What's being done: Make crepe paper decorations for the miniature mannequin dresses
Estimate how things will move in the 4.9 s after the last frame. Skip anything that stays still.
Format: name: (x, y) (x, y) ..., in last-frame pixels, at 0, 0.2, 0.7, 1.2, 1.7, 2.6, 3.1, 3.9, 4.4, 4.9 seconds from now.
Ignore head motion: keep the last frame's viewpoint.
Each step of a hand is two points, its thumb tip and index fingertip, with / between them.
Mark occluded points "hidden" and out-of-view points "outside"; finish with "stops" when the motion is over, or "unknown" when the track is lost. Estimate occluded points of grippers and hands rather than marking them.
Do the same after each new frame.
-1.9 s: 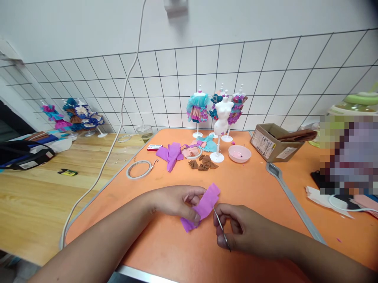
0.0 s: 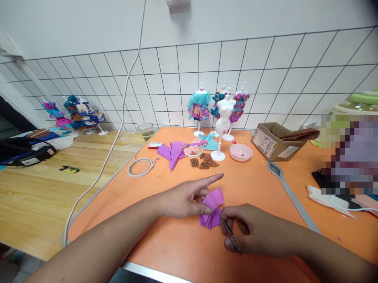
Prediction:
small metal scissors: (228, 230) (227, 229) (223, 217) (227, 213) (227, 216) (228, 225) (229, 223) (228, 219) (225, 220) (224, 218)
purple crepe paper strip: (212, 208) (212, 207) (210, 206) (203, 205) (204, 209) (202, 215) (203, 217) (204, 213) (202, 217) (202, 218)
left hand: (212, 213)/(221, 176) (212, 214)/(218, 172) (208, 208)/(213, 168) (213, 198)/(217, 184) (215, 206)/(221, 190) (219, 215)/(216, 212) (219, 220)/(213, 215) (220, 210)/(213, 208) (220, 216)/(214, 213) (220, 217)/(214, 214)
right hand: (228, 246)/(233, 238) (225, 245)/(230, 238) (223, 238)/(232, 234) (228, 232)/(229, 232) (227, 234)/(224, 232) (236, 250)/(219, 238) (238, 246)/(222, 242) (234, 239)/(224, 236) (231, 243)/(221, 238) (225, 234)/(216, 233)

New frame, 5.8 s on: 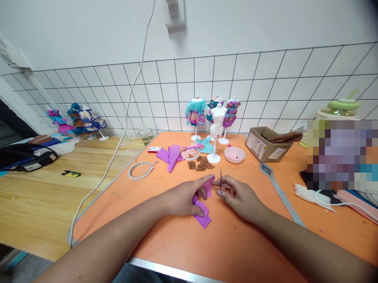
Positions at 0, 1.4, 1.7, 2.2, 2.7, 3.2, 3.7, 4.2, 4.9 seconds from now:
small metal scissors: (221, 185) (223, 176) (221, 178) (227, 176) (232, 175) (232, 174) (231, 174) (231, 168) (234, 167)
purple crepe paper strip: (202, 211) (169, 186) (169, 186) (169, 186) (178, 164) (168, 160) stops
small purple crepe paper square: (208, 189) (217, 184) stops
white tape roll with loose end: (141, 170) (143, 155) (167, 162) (190, 199) stops
white tape roll: (191, 154) (191, 154) (191, 154) (191, 154) (191, 154) (190, 150) (183, 160) (176, 158) (176, 158)
brown crepe paper strip: (204, 164) (204, 164) (204, 164) (204, 164) (204, 164) (204, 164) (204, 164) (208, 164) (211, 169)
left hand: (201, 215)/(213, 176) (141, 166)/(139, 166) (160, 175)/(161, 175) (182, 213)/(185, 217) (171, 171)/(175, 170) (184, 153)/(186, 154) (180, 169)/(178, 171) (202, 164)/(203, 164) (208, 164)/(203, 165)
right hand: (218, 191)/(217, 188) (224, 186)/(221, 180) (223, 187)/(222, 183) (230, 184)/(231, 183) (231, 185)/(232, 186) (231, 184)/(232, 185) (231, 184)/(232, 185) (228, 177)/(225, 176) (228, 171)/(226, 175)

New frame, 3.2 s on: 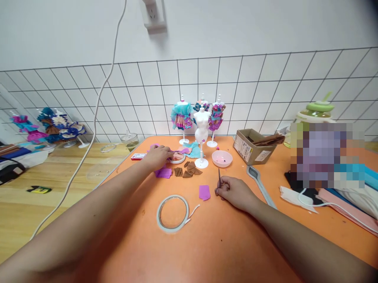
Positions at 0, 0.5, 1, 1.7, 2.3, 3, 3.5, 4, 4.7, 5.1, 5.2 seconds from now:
small metal scissors: (220, 181) (219, 181) (218, 175) (220, 175) (217, 185) (220, 203) (227, 182) (226, 181) (238, 168) (229, 180) (225, 185)
white tape roll: (177, 157) (168, 169) (160, 167) stops
brown crepe paper strip: (191, 171) (191, 171) (195, 171) (197, 178) (197, 192) (201, 217) (208, 208) (204, 207) (210, 192) (203, 214) (202, 221)
left hand: (170, 161)/(172, 161) (165, 179)/(163, 181) (188, 172)/(190, 172) (191, 175)/(187, 174) (192, 191)/(187, 190) (199, 216)/(206, 197) (197, 212)/(184, 221) (190, 230)/(196, 206) (184, 203)/(184, 203) (171, 239)/(186, 214) (179, 230)/(190, 196)
right hand: (219, 192)/(220, 193) (218, 192)/(220, 193) (215, 185)/(212, 184) (213, 180)/(212, 183) (203, 193)/(213, 190) (207, 218)/(217, 212) (215, 195)/(224, 192) (216, 193)/(225, 191) (226, 179)/(234, 177) (218, 195)/(226, 192) (214, 202)/(223, 198)

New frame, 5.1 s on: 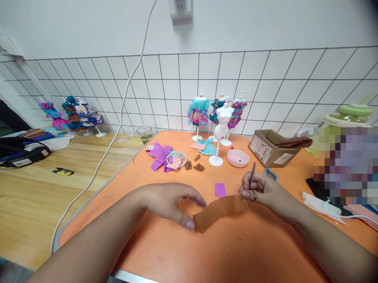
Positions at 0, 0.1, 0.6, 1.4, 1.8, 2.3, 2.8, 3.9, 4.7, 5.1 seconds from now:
small metal scissors: (252, 178) (248, 183) (244, 182) (238, 211) (237, 215) (234, 217) (231, 233) (231, 228) stops
brown crepe paper strip: (220, 209) (219, 216) (211, 214) (202, 193) (208, 201) (208, 206) (207, 218) (209, 217) (210, 216) (210, 219)
left hand: (194, 229)/(206, 207) (202, 222)/(209, 190) (220, 197)/(213, 204) (208, 187)/(209, 178) (217, 200)/(220, 187) (216, 205)/(216, 181) (224, 218)/(221, 212) (222, 214)/(222, 209) (223, 214)/(220, 216) (224, 219)/(222, 216)
right hand: (240, 192)/(247, 190) (236, 198)/(244, 196) (233, 195)/(243, 195) (239, 214)/(240, 228) (235, 230)/(233, 241) (234, 239)/(236, 242) (234, 269)/(224, 256) (234, 259)/(228, 251) (235, 258)/(224, 249) (232, 258)/(223, 250)

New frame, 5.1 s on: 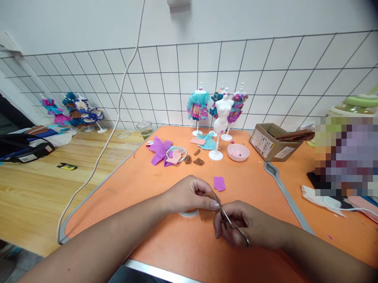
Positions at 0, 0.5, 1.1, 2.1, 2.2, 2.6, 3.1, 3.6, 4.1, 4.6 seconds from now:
small metal scissors: (228, 219) (227, 220) (225, 221) (235, 188) (232, 196) (238, 180) (234, 181) (219, 204) (229, 195) (223, 182)
brown crepe paper strip: (207, 211) (208, 212) (207, 205) (207, 217) (205, 218) (228, 185) (233, 202) (230, 241) (227, 205) hidden
small brown crepe paper piece: hidden hidden hidden hidden hidden (186, 160) (186, 160) (192, 168) (188, 160) (188, 160)
left hand: (220, 210)/(219, 208) (222, 214)/(221, 211) (222, 224)/(220, 216) (220, 216)/(222, 214) (220, 218)/(224, 215) (189, 165)/(191, 162) (190, 163)/(188, 167) (186, 172)/(186, 161) (174, 162)/(175, 161) (174, 162)/(175, 163)
right hand: (228, 246)/(220, 239) (226, 245)/(219, 239) (226, 250)/(221, 246) (225, 201)/(231, 197) (222, 209)/(230, 201) (235, 190)/(240, 189) (235, 189)/(234, 191) (222, 206)/(222, 205) (238, 200)/(229, 200) unknown

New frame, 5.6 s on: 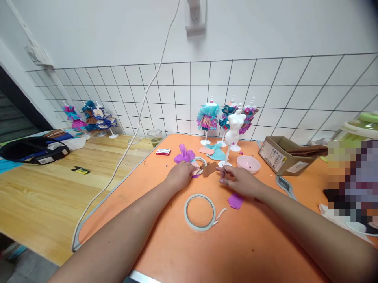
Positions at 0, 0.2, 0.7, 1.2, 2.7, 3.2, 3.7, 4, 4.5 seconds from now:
small metal scissors: (224, 172) (213, 168) (224, 165) (266, 189) (265, 186) (258, 186) (220, 195) (205, 197) (204, 190)
small purple crepe paper square: (235, 201) (235, 201) (235, 201) (235, 201) (235, 202) (212, 177) hidden hidden hidden
white tape roll with loose end: (200, 212) (200, 212) (200, 212) (200, 212) (202, 212) (194, 182) (202, 193) (199, 193) (196, 187)
brown crepe paper strip: hidden hidden hidden (262, 192) (247, 192) stops
left hand: (193, 172)/(200, 170) (192, 171)/(198, 170) (195, 175)/(200, 169) (193, 166)/(191, 166) (201, 244)/(200, 217) (200, 195)/(194, 192) (201, 206)/(195, 194) (202, 205)/(193, 191) (194, 178)/(193, 179)
right hand: (222, 180)/(225, 180) (210, 176)/(215, 176) (216, 170)/(220, 172) (265, 197)/(267, 199) (262, 193)/(260, 187) (258, 194)/(253, 182) (220, 212)/(224, 197) (203, 210)/(213, 197) (208, 199)/(210, 195)

